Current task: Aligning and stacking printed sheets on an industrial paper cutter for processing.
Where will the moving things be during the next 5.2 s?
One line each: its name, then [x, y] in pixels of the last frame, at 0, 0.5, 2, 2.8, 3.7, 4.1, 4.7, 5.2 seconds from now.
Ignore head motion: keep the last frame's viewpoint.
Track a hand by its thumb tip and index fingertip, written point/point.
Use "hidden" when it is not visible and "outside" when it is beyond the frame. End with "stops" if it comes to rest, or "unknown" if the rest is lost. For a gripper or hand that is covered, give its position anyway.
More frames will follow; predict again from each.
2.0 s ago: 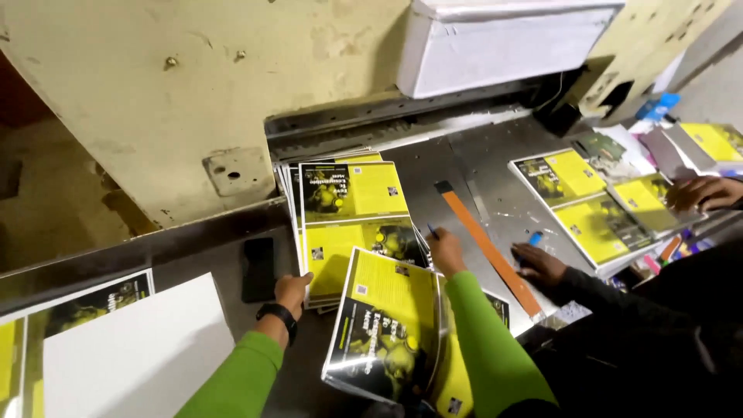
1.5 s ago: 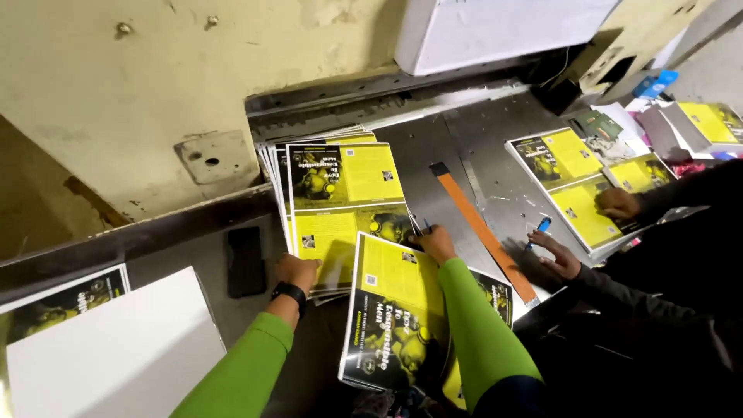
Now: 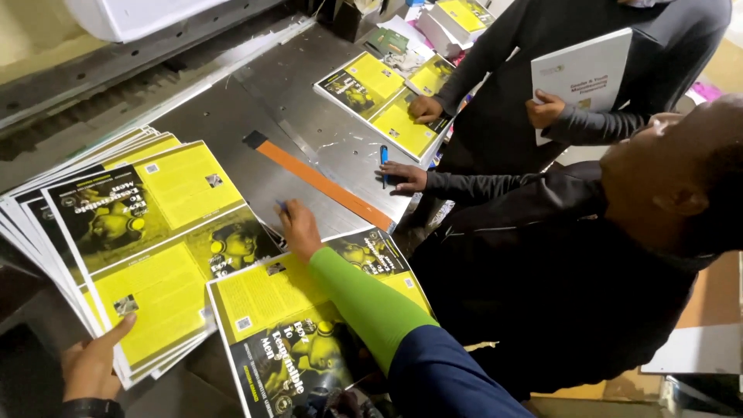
stack of yellow and black printed sheets: [151, 250] [164, 239] [225, 365] [268, 411] [293, 392] [262, 403] outside [182, 382]
blue pen: [282, 208] [306, 300] outside outside [435, 413] [416, 411] [397, 411] [367, 356]
left hand: [135, 319]/[117, 326] [150, 294]/[152, 297] outside outside/[121, 412] [111, 415]/[135, 414] outside outside outside
right hand: [276, 209]/[276, 220] [282, 297]/[270, 295] outside outside outside outside/[385, 414] outside/[372, 416] [325, 379]/[330, 342]

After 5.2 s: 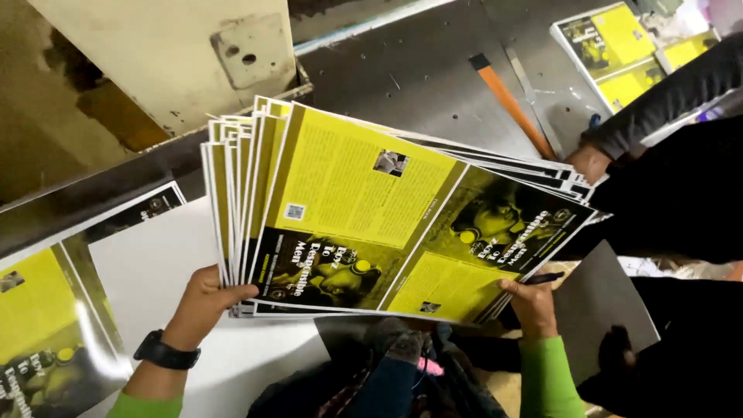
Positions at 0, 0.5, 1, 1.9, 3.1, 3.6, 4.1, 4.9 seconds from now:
stack of yellow and black printed sheets: [401, 221] [368, 246] [360, 204] [370, 260] [373, 251] [369, 264] [330, 305] [331, 293]
blue pen: [541, 279] hidden hidden hidden hidden hidden [354, 366] [444, 326]
left hand: [252, 291]/[250, 288] [239, 278]/[210, 236] [251, 260]/[235, 242] [254, 309]/[209, 254] [258, 317]/[215, 268] [247, 337]/[206, 297] [244, 340]/[206, 322] [239, 323]/[199, 312]
right hand: [494, 279]/[507, 254] [474, 242]/[490, 197] [465, 237]/[471, 222] [472, 255]/[493, 214] [482, 258]/[497, 244] [533, 251]/[551, 222] [327, 318]/[323, 310] [445, 277]/[431, 281]

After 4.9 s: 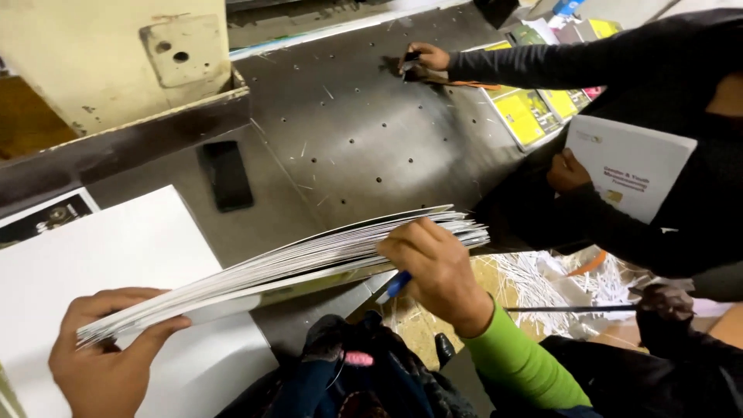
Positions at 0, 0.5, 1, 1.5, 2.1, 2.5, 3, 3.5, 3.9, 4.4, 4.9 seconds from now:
stack of yellow and black printed sheets: [290, 269] [292, 263] [287, 260] [286, 267] [274, 271] [286, 269] [283, 273] [282, 269] [280, 271] [285, 268] [277, 272]
blue pen: [396, 286] [514, 237] [451, 250] [441, 240] [428, 224] [520, 190] [595, 207] [458, 221] [536, 204] [549, 222] [442, 225]
left hand: [190, 314]/[144, 304] [187, 302]/[135, 298] [185, 303]/[129, 299] [189, 305]/[137, 304] [188, 308]/[142, 306] [188, 307]/[146, 303] [185, 313]/[154, 307] [186, 308]/[163, 308] [186, 312]/[165, 309] [184, 312]/[160, 303] [192, 314]/[149, 311]
right hand: [394, 243]/[382, 248] [506, 203]/[502, 206] [430, 230]/[431, 210] [440, 213]/[417, 215] [429, 221]/[424, 218] [513, 183]/[510, 177] [580, 217]/[583, 213] [457, 214]/[427, 214] [510, 193]/[509, 197] [527, 214]/[524, 210] [437, 201]/[424, 206]

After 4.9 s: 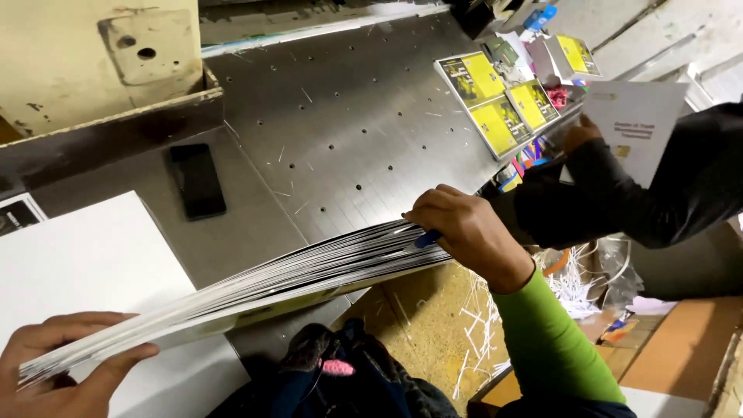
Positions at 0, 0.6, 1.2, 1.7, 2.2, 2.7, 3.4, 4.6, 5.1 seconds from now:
blue pen: [427, 239] [533, 230] [432, 307] [375, 282] [400, 284] [375, 286] [416, 289] [616, 326] [436, 306]
left hand: [159, 339]/[108, 337] [159, 334]/[108, 335] [163, 338]/[109, 328] [161, 350]/[111, 336] [159, 344]/[103, 331] [158, 346]/[102, 331] [157, 347]/[101, 331] [154, 346]/[97, 332] [149, 329]/[89, 327]
right hand: [422, 215]/[409, 220] [490, 208]/[491, 211] [405, 273]/[403, 265] [378, 247]/[375, 254] [377, 250]/[375, 236] [370, 244]/[367, 247] [396, 240]/[397, 236] [600, 289]/[591, 289] [417, 264]/[419, 256]

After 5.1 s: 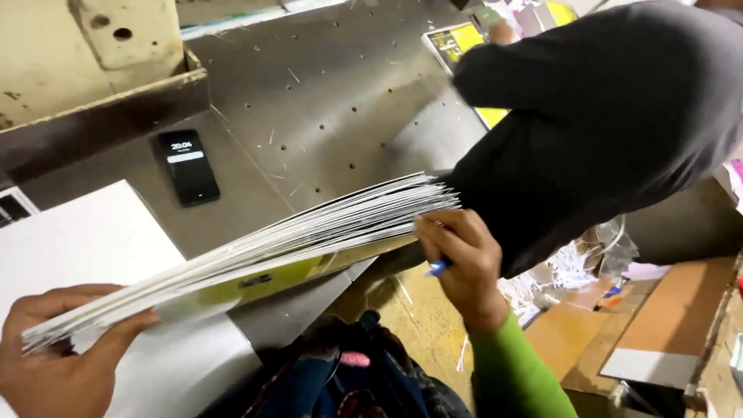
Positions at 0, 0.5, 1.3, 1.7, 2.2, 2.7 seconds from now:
blue pen: [438, 267] [391, 254] [411, 257] [408, 226] [433, 221] [496, 253]
left hand: [158, 302]/[99, 301] [163, 312]/[105, 299] [164, 310]/[105, 301] [169, 322]/[112, 308] [168, 312]/[111, 305] [164, 301]/[102, 299]
right hand: [418, 227]/[419, 220] [389, 210]/[382, 208] [392, 221]/[397, 224] [384, 217]/[389, 216] [420, 203]/[425, 204] [497, 268]/[492, 251]

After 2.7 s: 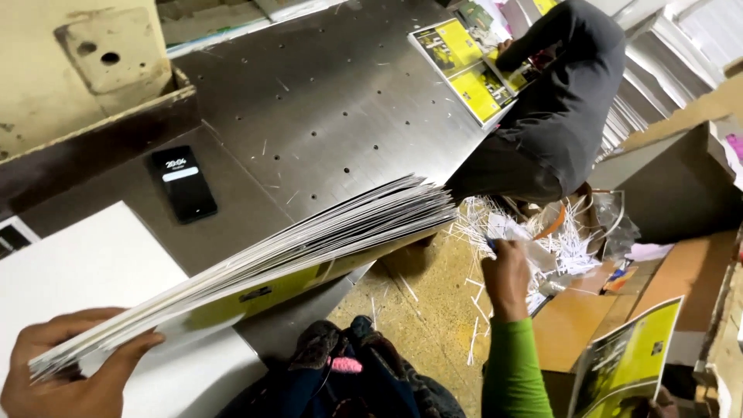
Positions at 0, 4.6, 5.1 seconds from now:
stack of yellow and black printed sheets: [253, 273] [324, 220] [333, 220]
blue pen: [491, 245] [424, 238] [423, 231]
right hand: [494, 260]/[487, 244] [395, 241]/[405, 220] [393, 241]/[402, 228]

